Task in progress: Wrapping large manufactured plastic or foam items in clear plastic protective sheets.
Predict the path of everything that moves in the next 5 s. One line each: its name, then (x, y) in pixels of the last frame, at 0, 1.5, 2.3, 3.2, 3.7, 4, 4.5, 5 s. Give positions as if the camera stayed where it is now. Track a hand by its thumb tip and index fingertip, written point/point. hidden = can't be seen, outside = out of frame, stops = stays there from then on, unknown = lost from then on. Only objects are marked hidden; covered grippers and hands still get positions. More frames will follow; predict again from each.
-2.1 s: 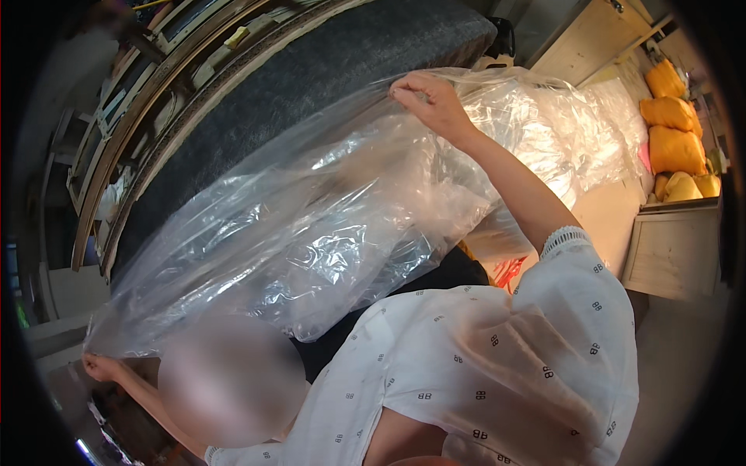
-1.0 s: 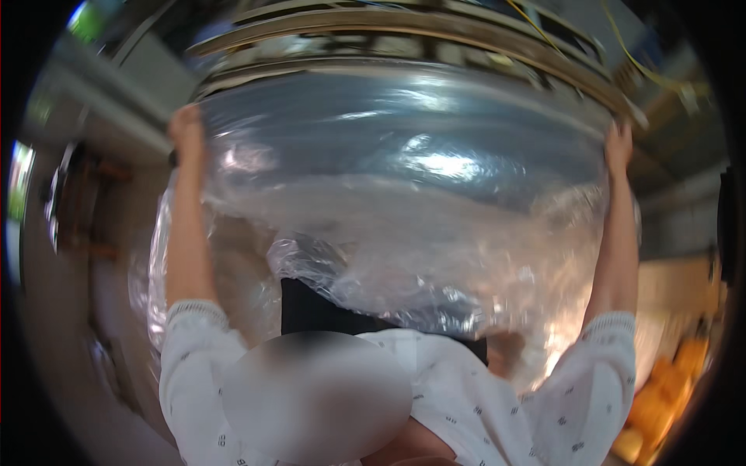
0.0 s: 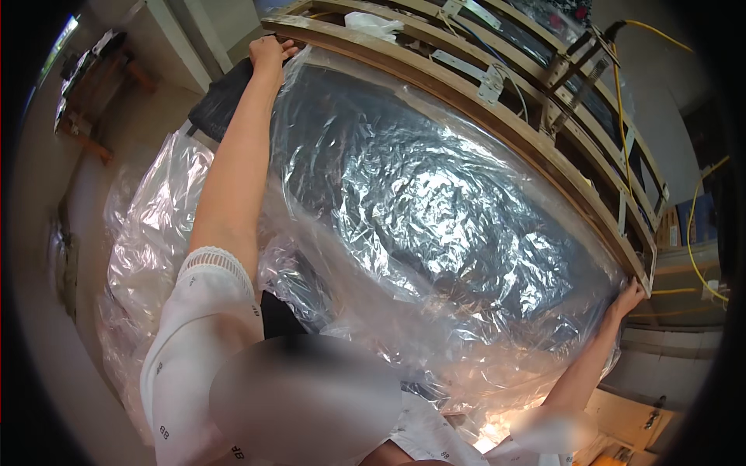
large clear plastic sheet: (425, 239) (436, 341) (463, 361) (491, 325) (435, 292) (415, 308) (411, 298) (433, 291)
left hand: (273, 35)/(281, 35) (236, 44)/(241, 22) (250, 102)/(254, 91) (212, 81)/(216, 90) (289, 67)/(276, 68) (287, 49)/(282, 56) (281, 57)/(277, 58) (296, 52)/(288, 52)
right hand: (635, 276)/(633, 281) (543, 346)/(539, 341) (478, 411)/(487, 401) (601, 323)/(612, 312) (632, 304)/(636, 298) (422, 396)/(440, 397) (535, 406)/(538, 399) (465, 376)/(473, 356)

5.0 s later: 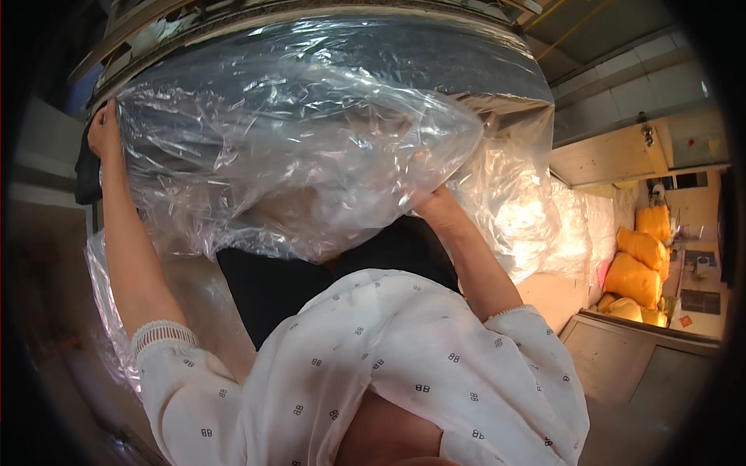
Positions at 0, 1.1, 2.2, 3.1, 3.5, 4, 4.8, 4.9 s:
large clear plastic sheet: (321, 146) (465, 132) (399, 115) (378, 137) (374, 128) (359, 125) (334, 121) (335, 116)
left hand: (110, 100)/(107, 108) (111, 110)/(108, 118) (84, 161)/(80, 165) (86, 157)/(82, 163) (85, 157)/(82, 163) (54, 208)/(53, 204) (80, 139)/(82, 141) (83, 133)/(85, 136)
right hand: (402, 178)/(397, 161) (684, 112)/(693, 116) (571, 74)/(555, 60) (502, 94)/(507, 87) (502, 88)/(504, 85) (467, 43)/(469, 42) (492, 19)/(494, 19) (490, 20)/(491, 20)

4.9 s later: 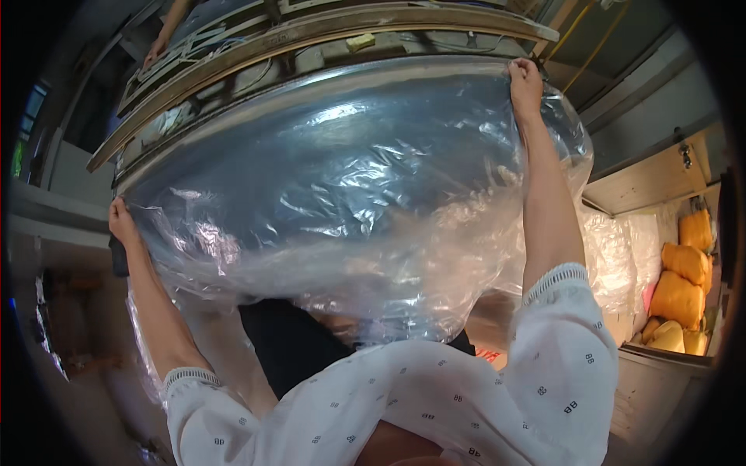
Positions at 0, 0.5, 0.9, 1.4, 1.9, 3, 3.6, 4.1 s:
large clear plastic sheet: (350, 198) (368, 186) (360, 183) (371, 195) (429, 243) (431, 204) (321, 230) (331, 228)
left hand: (117, 197)/(119, 198) (130, 159)/(129, 163) (114, 176)/(120, 175) (77, 225)/(78, 223) (469, 137)/(466, 132) (117, 247)/(118, 256) (142, 184)/(141, 184) (137, 182)/(140, 180)
right hand: (512, 59)/(515, 58) (513, 61)/(523, 64) (526, 55)/(534, 65) (510, 86)/(511, 100) (538, 172)/(545, 171) (535, 108)/(535, 93) (561, 89)/(569, 83) (334, 301)/(309, 286)

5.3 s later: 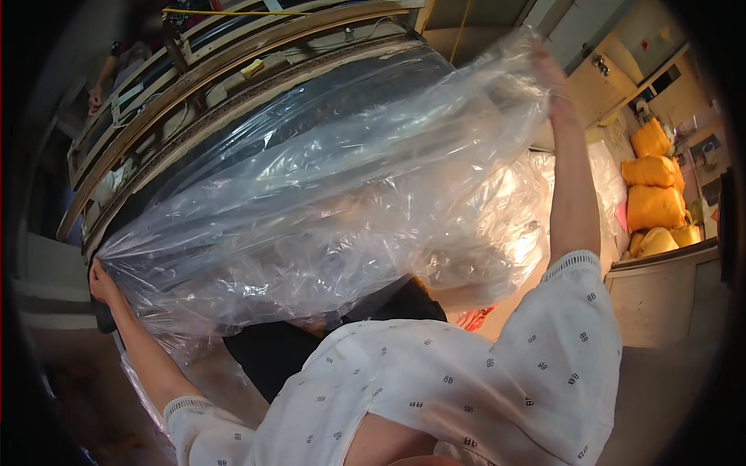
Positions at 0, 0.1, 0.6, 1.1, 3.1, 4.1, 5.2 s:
large clear plastic sheet: (338, 198) (334, 198) (342, 189) (329, 206) (291, 204) (286, 196) (283, 205)
left hand: (96, 258)/(95, 260) (96, 272)/(95, 274) (95, 290)/(93, 293) (94, 291)/(93, 294) (73, 314)/(75, 310) (81, 253)/(81, 259) (59, 358)/(60, 356)
right hand: (539, 72)/(535, 65) (501, 102)/(500, 100) (524, 85)/(521, 83) (471, 127)/(474, 126) (415, 33)/(416, 36) (409, 36)/(419, 36) (378, 73)/(379, 76)

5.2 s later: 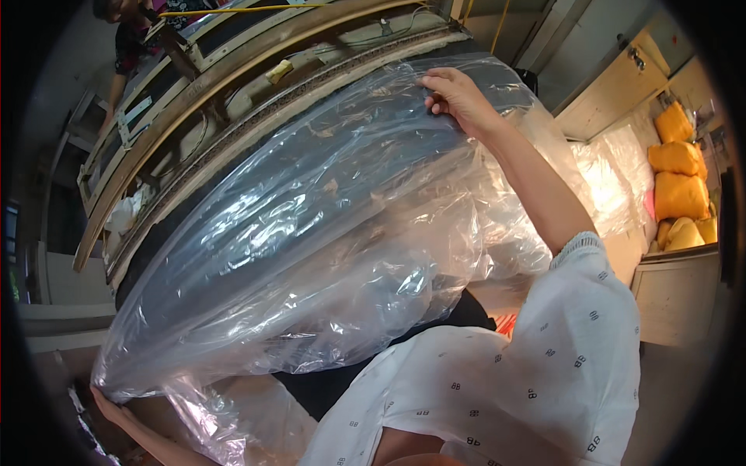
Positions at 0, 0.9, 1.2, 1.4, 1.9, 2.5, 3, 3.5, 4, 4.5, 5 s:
large clear plastic sheet: (326, 227) (375, 265) (391, 253) (394, 251) (394, 256) (339, 237) (323, 221) (317, 218) (324, 230) (369, 263) (390, 267)
left hand: (92, 393)/(92, 389) (182, 288)/(178, 279) (328, 243)/(318, 236) (324, 263)/(314, 256) (275, 310)/(273, 309) (179, 234)/(181, 234) (177, 175)/(177, 179) (171, 178)/(174, 198) (157, 270)/(167, 274) (233, 362)/(230, 361) (377, 189)/(382, 174)
right hand: (425, 74)/(423, 76) (409, 157)/(399, 143) (407, 141)/(414, 141) (410, 142)/(419, 142) (405, 139)/(399, 116) (362, 58)/(365, 56) (356, 55)/(364, 50) (372, 37)/(390, 40) (374, 89)/(379, 90) (382, 187)/(376, 171) (407, 216)/(389, 187)

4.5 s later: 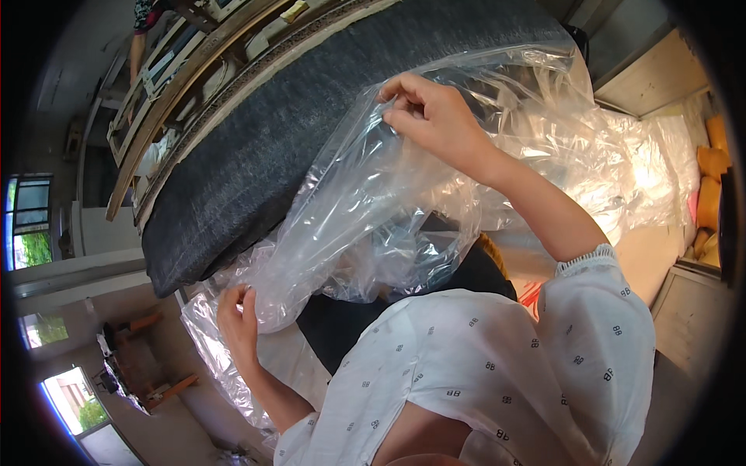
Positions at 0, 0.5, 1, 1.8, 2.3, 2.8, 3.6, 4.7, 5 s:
large clear plastic sheet: (379, 198) (391, 200) (406, 186) (402, 212) (416, 159) (362, 176) (294, 228) (323, 196) (344, 218)
left hand: (240, 289)/(238, 288) (383, 117)/(388, 102) (368, 108)/(368, 103) (142, 261)/(141, 259) (150, 280)/(151, 282) (144, 270)/(141, 274) (138, 240)/(137, 240) (138, 247)/(138, 247) (147, 224)/(145, 223)
right hand: (393, 117)/(389, 101) (414, 147)/(398, 116) (452, 111)/(455, 102) (617, 119)/(615, 118) (516, 5)/outside outside (391, 200)/(392, 177) (568, 135)/(562, 118) unknown

